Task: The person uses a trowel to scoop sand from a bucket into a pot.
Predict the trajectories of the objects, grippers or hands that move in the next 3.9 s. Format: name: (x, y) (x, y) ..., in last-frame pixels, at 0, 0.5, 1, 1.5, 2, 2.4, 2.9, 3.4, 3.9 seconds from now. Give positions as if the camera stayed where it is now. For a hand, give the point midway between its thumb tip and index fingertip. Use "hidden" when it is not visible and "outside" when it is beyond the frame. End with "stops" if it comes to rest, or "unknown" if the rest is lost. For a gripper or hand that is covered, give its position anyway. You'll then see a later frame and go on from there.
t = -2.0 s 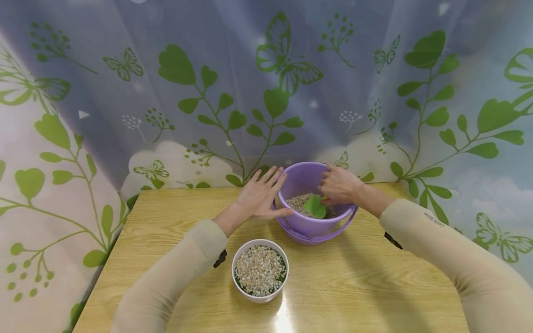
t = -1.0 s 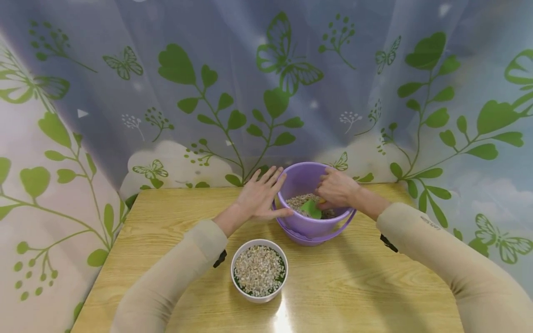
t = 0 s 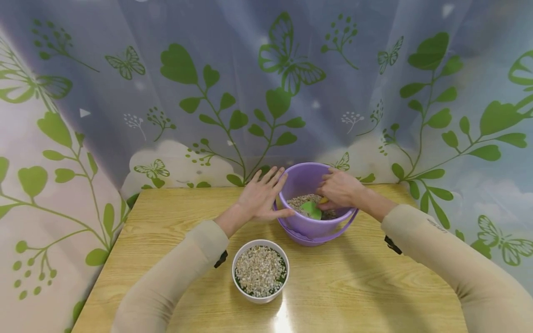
green trowel with yellow handle: (312, 208) (312, 207) (312, 207) (313, 206) (313, 204) (313, 202) (313, 200) stops
right hand: (317, 201) (318, 200) (316, 199) (318, 198) (321, 194) (323, 193) (324, 191) (327, 189) (330, 189)

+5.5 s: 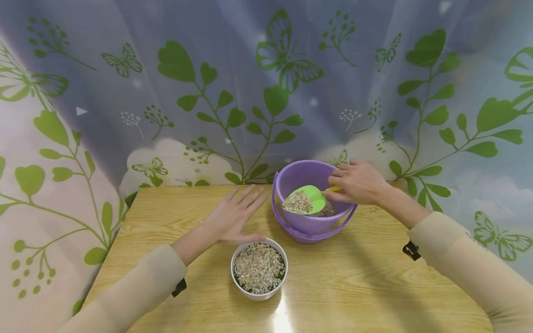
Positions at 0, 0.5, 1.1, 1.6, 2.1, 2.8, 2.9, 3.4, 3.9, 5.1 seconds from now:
green trowel with yellow handle: (310, 199) (304, 206) (296, 218) (288, 228) (283, 237) (280, 245) (278, 246) (276, 247) (273, 247) (277, 236)
left hand: (268, 212) (258, 226) (247, 244) (247, 253) stops
right hand: (327, 190) (321, 195) (313, 205) (304, 211) (299, 218) (293, 223) (292, 223) (287, 225) (284, 224) (288, 213)

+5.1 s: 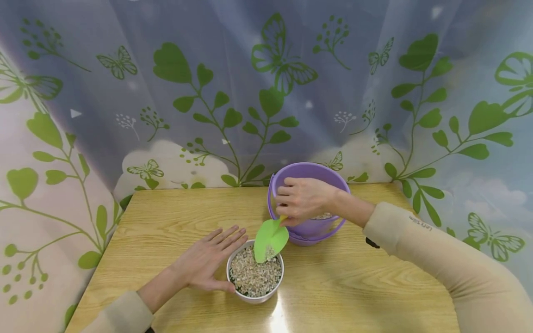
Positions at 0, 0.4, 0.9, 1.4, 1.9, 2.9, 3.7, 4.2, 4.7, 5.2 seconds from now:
green trowel with yellow handle: (272, 238) (273, 235) (273, 232) (278, 224) (287, 210) (304, 188) (307, 196) (310, 194) (312, 196) (310, 190)
left hand: (244, 257) (243, 256) (243, 256) (244, 256) (244, 257) (255, 225) (271, 202) (274, 200) stops
right hand: (284, 214) (284, 212) (285, 211) (292, 204) (302, 193) (320, 174) (317, 184) (318, 183) (317, 184) (312, 176)

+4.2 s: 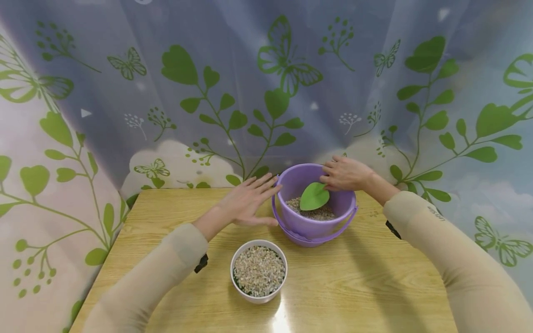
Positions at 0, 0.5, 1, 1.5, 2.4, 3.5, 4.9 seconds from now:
green trowel with yellow handle: (315, 195) (316, 197) (314, 191) (313, 187) (308, 191) (304, 203) (307, 207)
left hand: (279, 201) (280, 201) (282, 199) (285, 196) stops
right hand: (322, 184) (321, 185) (317, 178) (317, 176) (311, 181) (307, 192) (308, 199)

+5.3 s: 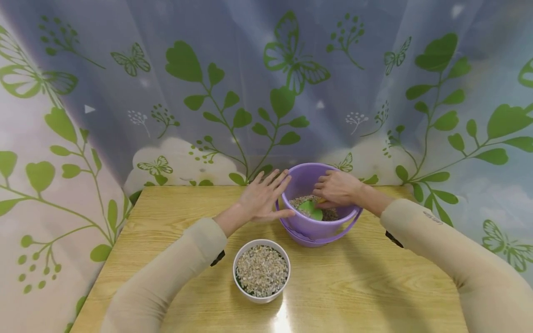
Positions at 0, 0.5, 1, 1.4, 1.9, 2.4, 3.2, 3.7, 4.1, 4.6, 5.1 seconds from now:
green trowel with yellow handle: (312, 208) (314, 206) (316, 205) (315, 203) (315, 201) (316, 200) (317, 198) (319, 197) (318, 198) (317, 199) (313, 205)
right hand: (315, 200) (318, 199) (324, 196) (325, 195) (327, 193) (329, 192) (332, 192) (335, 192) (336, 193) (335, 193) (329, 197)

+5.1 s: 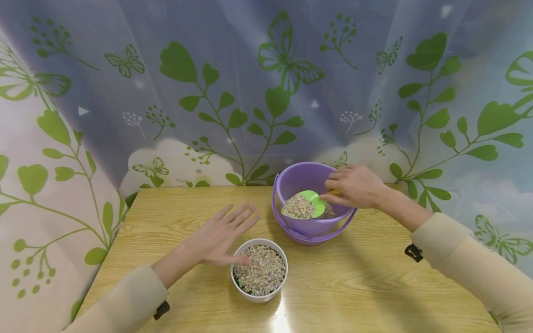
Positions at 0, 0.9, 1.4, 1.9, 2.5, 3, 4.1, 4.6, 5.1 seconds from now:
green trowel with yellow handle: (309, 203) (294, 218) (286, 227) (278, 232) (276, 235) (274, 237) (275, 237) (276, 236) (277, 233)
left hand: (256, 233) (249, 254) stops
right hand: (325, 196) (309, 206) (301, 212) (295, 216) (291, 219) (289, 220) (289, 220) (290, 220) (289, 215)

